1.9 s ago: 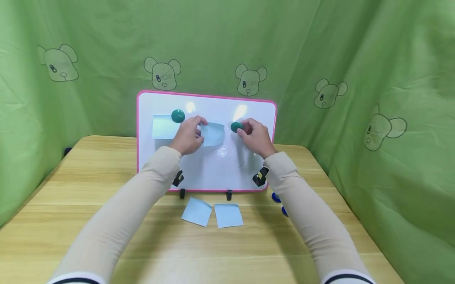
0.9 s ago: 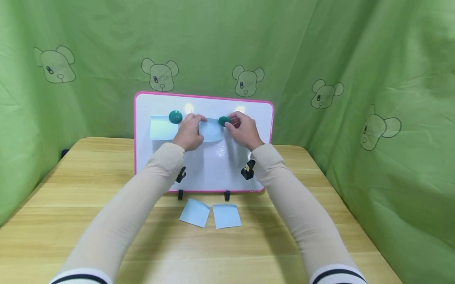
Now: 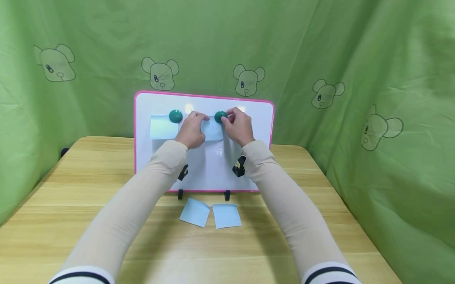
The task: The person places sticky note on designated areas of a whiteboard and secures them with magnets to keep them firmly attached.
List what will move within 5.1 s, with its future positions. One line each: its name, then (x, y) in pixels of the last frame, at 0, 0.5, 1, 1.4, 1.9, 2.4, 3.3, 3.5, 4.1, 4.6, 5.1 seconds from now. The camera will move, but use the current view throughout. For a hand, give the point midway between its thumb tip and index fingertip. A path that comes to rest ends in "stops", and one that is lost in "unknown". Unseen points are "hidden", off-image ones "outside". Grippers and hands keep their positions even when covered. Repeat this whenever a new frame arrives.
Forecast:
left hand: (218, 127) (218, 128) (219, 127) (221, 126) (217, 131) (216, 143) (212, 173) (211, 179) (212, 200) (209, 209) (207, 211)
right hand: (235, 116) (237, 117) (237, 117) (240, 122) (246, 129) (256, 139) (274, 166) (277, 172) (282, 187) (281, 197) (281, 195)

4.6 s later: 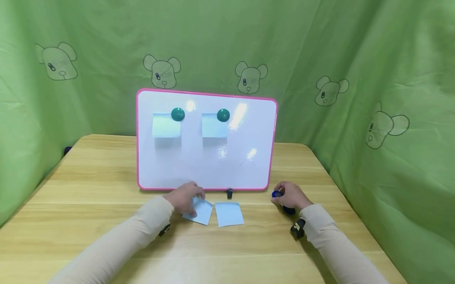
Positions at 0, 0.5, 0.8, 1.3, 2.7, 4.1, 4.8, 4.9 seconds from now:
light blue sticky note: (198, 211) (200, 212) (203, 207) (206, 193) (224, 165) (242, 155) (248, 149) (249, 147)
round blue magnet: (277, 195) (277, 194) (277, 191) (276, 185) (275, 167) (276, 149) (276, 141) (274, 140)
left hand: (211, 207) (210, 210) (209, 202) (214, 188) (230, 165) (249, 154) (253, 148) (254, 146)
right hand: (284, 195) (284, 194) (284, 190) (286, 181) (286, 165) (288, 148) (288, 140) (287, 139)

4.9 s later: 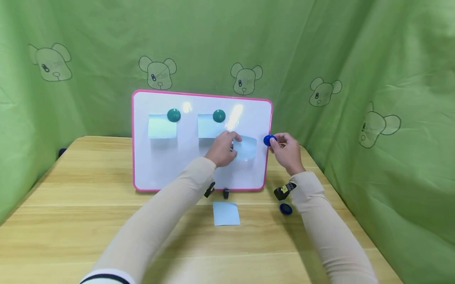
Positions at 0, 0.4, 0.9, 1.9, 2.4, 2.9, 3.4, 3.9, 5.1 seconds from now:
light blue sticky note: (245, 148) (245, 141) (246, 134) stops
round blue magnet: (269, 140) (269, 135) (264, 128) (255, 123) stops
left hand: (250, 146) (251, 137) (253, 131) (251, 133) (252, 134) (252, 137) (249, 145) (241, 174) (234, 211)
right hand: (282, 139) (282, 134) (277, 127) (270, 121) (270, 121) (271, 124) (282, 140) (290, 165) (292, 206)

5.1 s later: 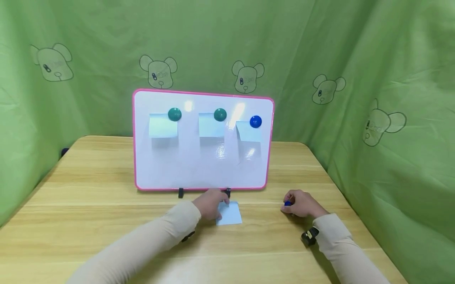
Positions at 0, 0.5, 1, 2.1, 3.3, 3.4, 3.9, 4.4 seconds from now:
light blue sticky note: (228, 213) (230, 210) (222, 198) (196, 179) (169, 167) stops
round blue magnet: (289, 204) (287, 198) (275, 187) (242, 166) (206, 162) (203, 161) (184, 161) (178, 158)
left hand: (236, 210) (235, 204) (228, 191) (198, 175) (171, 161) stops
right hand: (294, 205) (294, 196) (284, 184) (252, 165) (218, 161) (215, 161) (197, 162) (191, 157)

